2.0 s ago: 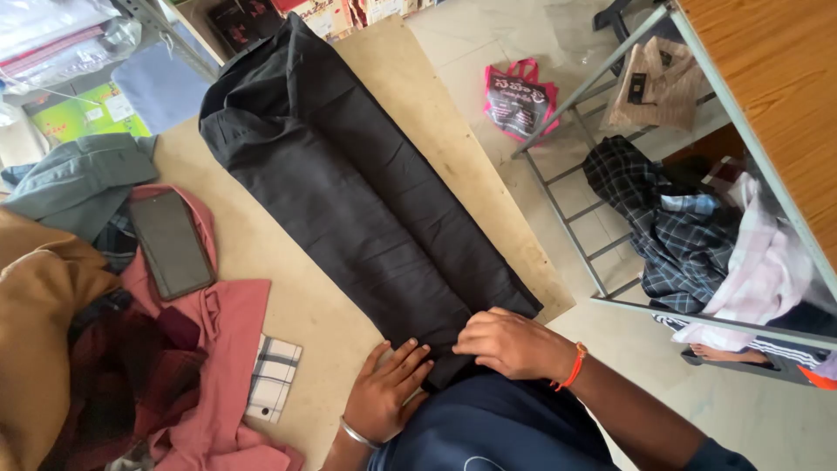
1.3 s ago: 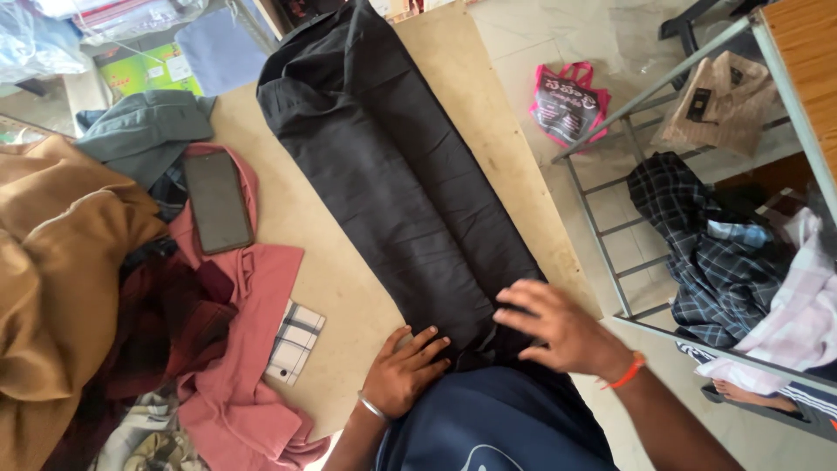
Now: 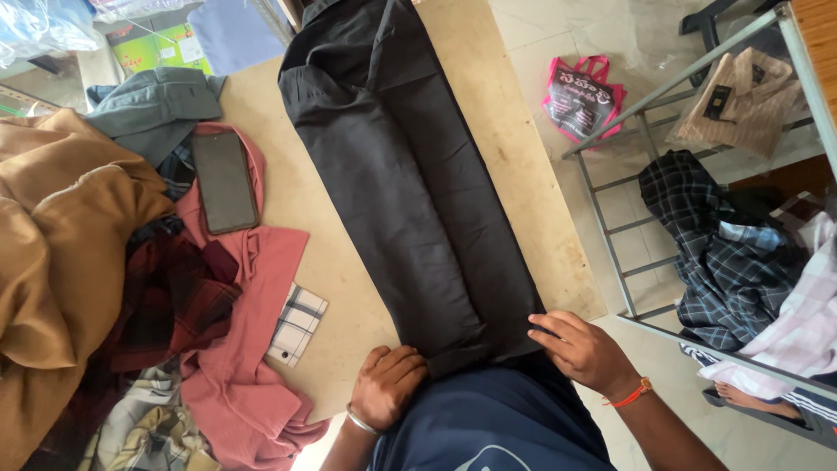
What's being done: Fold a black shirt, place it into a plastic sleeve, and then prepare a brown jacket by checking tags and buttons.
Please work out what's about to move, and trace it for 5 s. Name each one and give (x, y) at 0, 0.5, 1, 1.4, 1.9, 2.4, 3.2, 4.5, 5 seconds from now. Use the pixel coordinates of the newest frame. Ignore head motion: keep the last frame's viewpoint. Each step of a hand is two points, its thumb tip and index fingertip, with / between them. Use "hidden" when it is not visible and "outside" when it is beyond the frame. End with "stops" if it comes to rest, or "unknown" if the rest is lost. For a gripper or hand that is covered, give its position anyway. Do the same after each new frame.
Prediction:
black shirt: (412, 190) (412, 188) (411, 202) (411, 218) (412, 223) (410, 224) (412, 211) (412, 218) (413, 224)
left hand: (418, 379)/(424, 367) (421, 376)/(424, 371) (380, 400)/(398, 386) (380, 423)/(390, 412) (403, 428)/(414, 397) (403, 421)/(392, 343) (382, 400)/(402, 368) (406, 423)/(425, 397) (408, 427)/(425, 377)
right hand: (551, 348)/(534, 333) (547, 349)/(529, 335) (546, 375)/(537, 365) (547, 402)/(516, 379) (560, 382)/(512, 374) (549, 383)/(513, 373) (548, 379)/(511, 364) (542, 361)/(506, 328) (540, 351)/(504, 331)

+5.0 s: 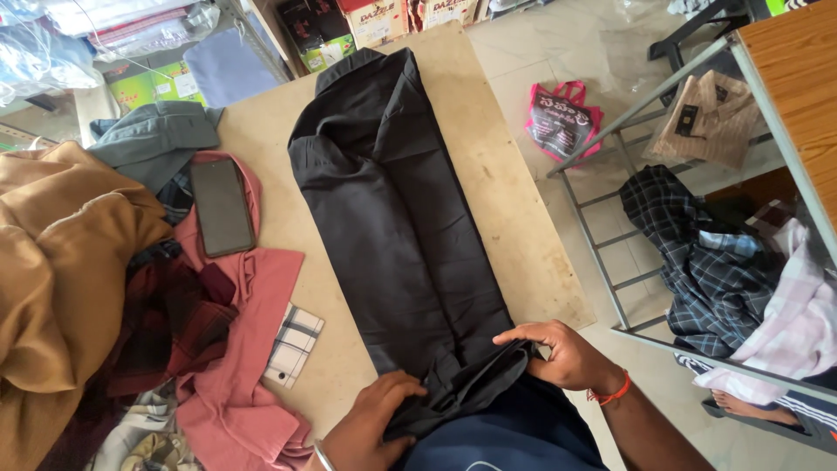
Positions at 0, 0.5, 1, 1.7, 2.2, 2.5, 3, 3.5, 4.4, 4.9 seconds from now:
black shirt: (403, 242) (397, 200) (397, 211) (390, 183) (384, 185) (379, 180) (382, 184) (382, 187) (400, 236) (402, 236)
left hand: (406, 446)/(421, 394) (379, 310)/(369, 280) (385, 328)/(358, 295) (348, 232)/(320, 213) (347, 244)/(319, 222) (381, 244)/(356, 205) (389, 240)/(362, 207) (389, 240)/(362, 207) (381, 195)/(349, 162) (387, 204)/(354, 170)
right hand: (533, 362)/(497, 343) (503, 268)/(498, 250) (488, 286)/(481, 263) (442, 181)/(442, 158) (398, 258)/(393, 213) (398, 258)/(391, 213) (399, 259)/(391, 213) (400, 260)/(392, 215) (388, 202)/(388, 161) (393, 207)/(387, 167)

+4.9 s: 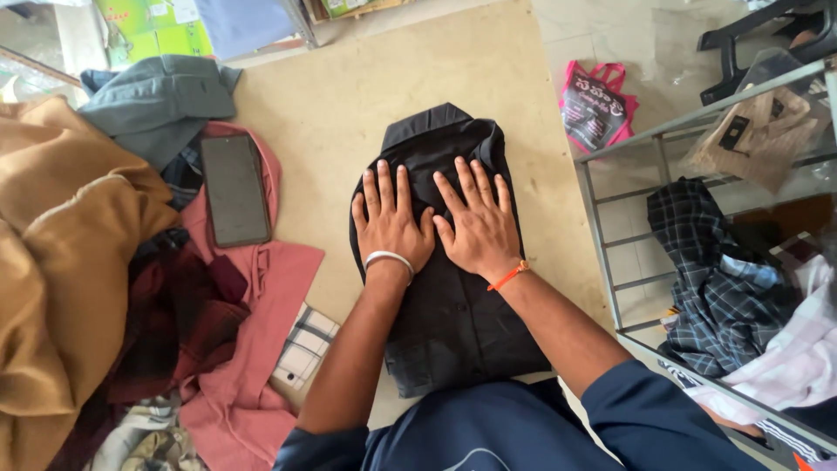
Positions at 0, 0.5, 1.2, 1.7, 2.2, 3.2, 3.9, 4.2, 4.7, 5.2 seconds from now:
black shirt: (442, 251) (443, 255) (434, 252) (437, 255) (432, 252) (442, 255) (440, 242) (434, 236) (428, 240) (427, 237)
left hand: (429, 212)/(398, 169) (391, 188)/(371, 165) (388, 155)/(375, 139) (383, 182)/(364, 180) (359, 167)/(354, 166) (424, 224)/(411, 189) (450, 321)/(431, 278) (463, 333)/(447, 286) stops
right hand: (437, 218)/(438, 173) (432, 230)/(435, 186) (431, 239)/(436, 192) (478, 178)/(483, 169) (481, 177)/(485, 150) (450, 237)/(465, 187) (476, 329)/(471, 286) (474, 327)/(469, 283) unknown

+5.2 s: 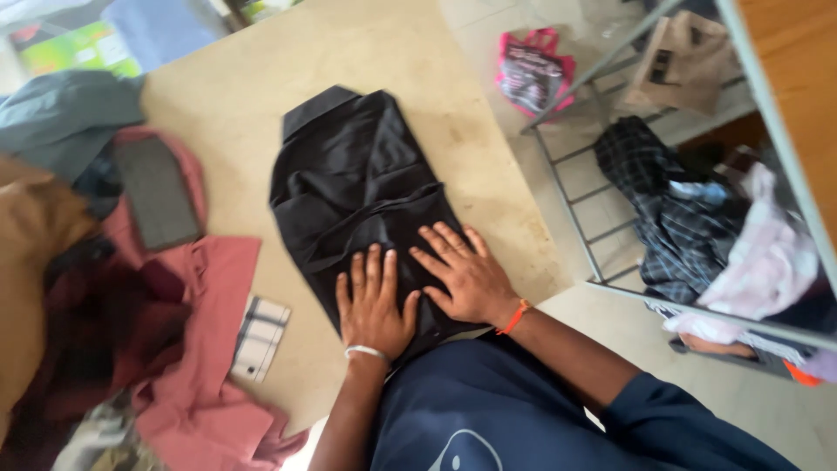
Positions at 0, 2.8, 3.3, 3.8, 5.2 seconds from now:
black shirt: (373, 222) (344, 243) (385, 134) stops
left hand: (416, 293)/(388, 251) (377, 286)/(350, 242) unknown
right hand: (424, 290)/(414, 247) (536, 306)/(536, 272) (605, 372)/(614, 370) (637, 378)/(618, 373) (632, 350)/(619, 355)

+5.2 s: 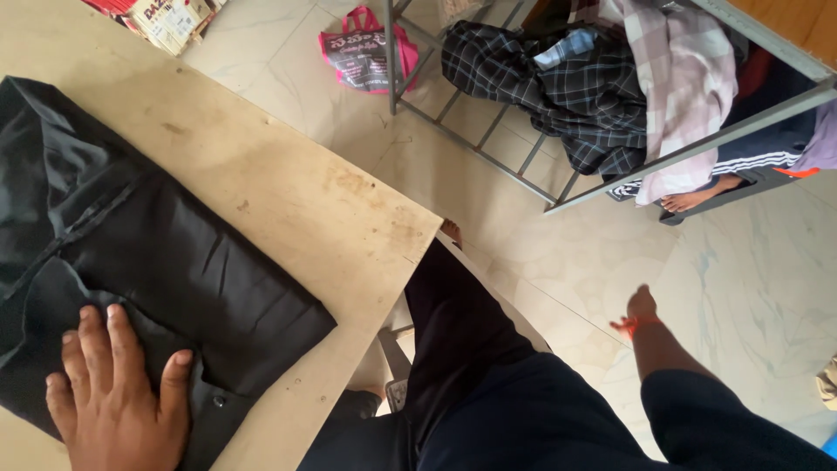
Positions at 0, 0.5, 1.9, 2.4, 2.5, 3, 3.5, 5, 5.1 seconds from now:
clear plastic bag with grey cloth: hidden hidden (727, 7) outside (639, 13) (519, 213) (520, 228) (580, 316) (558, 297)
right hand: (645, 281)/(638, 291) (622, 246)/(651, 237) outside/(732, 4) (695, 13)/(693, 4) (656, 83)/(660, 73) (629, 196)/(624, 209) (592, 219)/(624, 176) (541, 393)/(530, 368) (506, 342)/(506, 323)

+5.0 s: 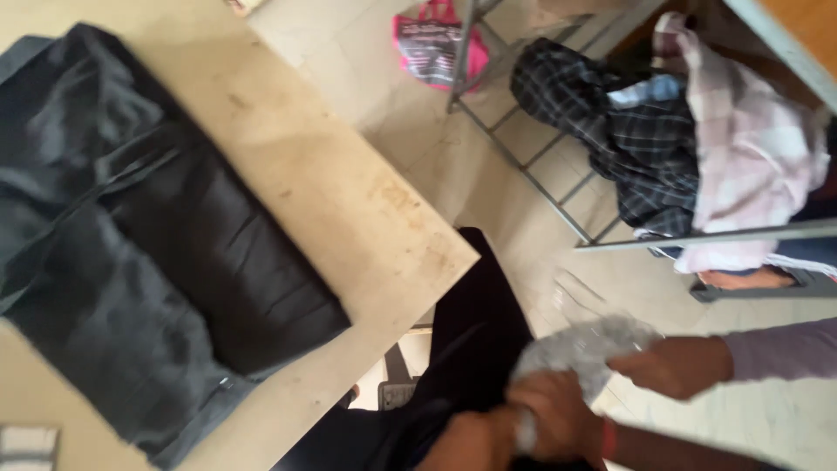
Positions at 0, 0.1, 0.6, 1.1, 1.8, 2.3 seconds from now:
black shirt: (137, 242) (137, 242) (137, 242) (137, 242) (204, 237) (240, 279)
clear plastic bag with grey cloth: (575, 360) (559, 335) (703, 360) (662, 306) hidden hidden
left hand: (516, 403)/(519, 400) (486, 374)/(488, 374) (420, 388)/(422, 371) (433, 414)/(437, 396) (243, 437)/(167, 407) outside
right hand: (516, 423)/(512, 396) (496, 364)/(501, 346) (694, 332)/(706, 339) (588, 365)/(622, 317) (307, 392)/(279, 322) (382, 384)/(343, 373)

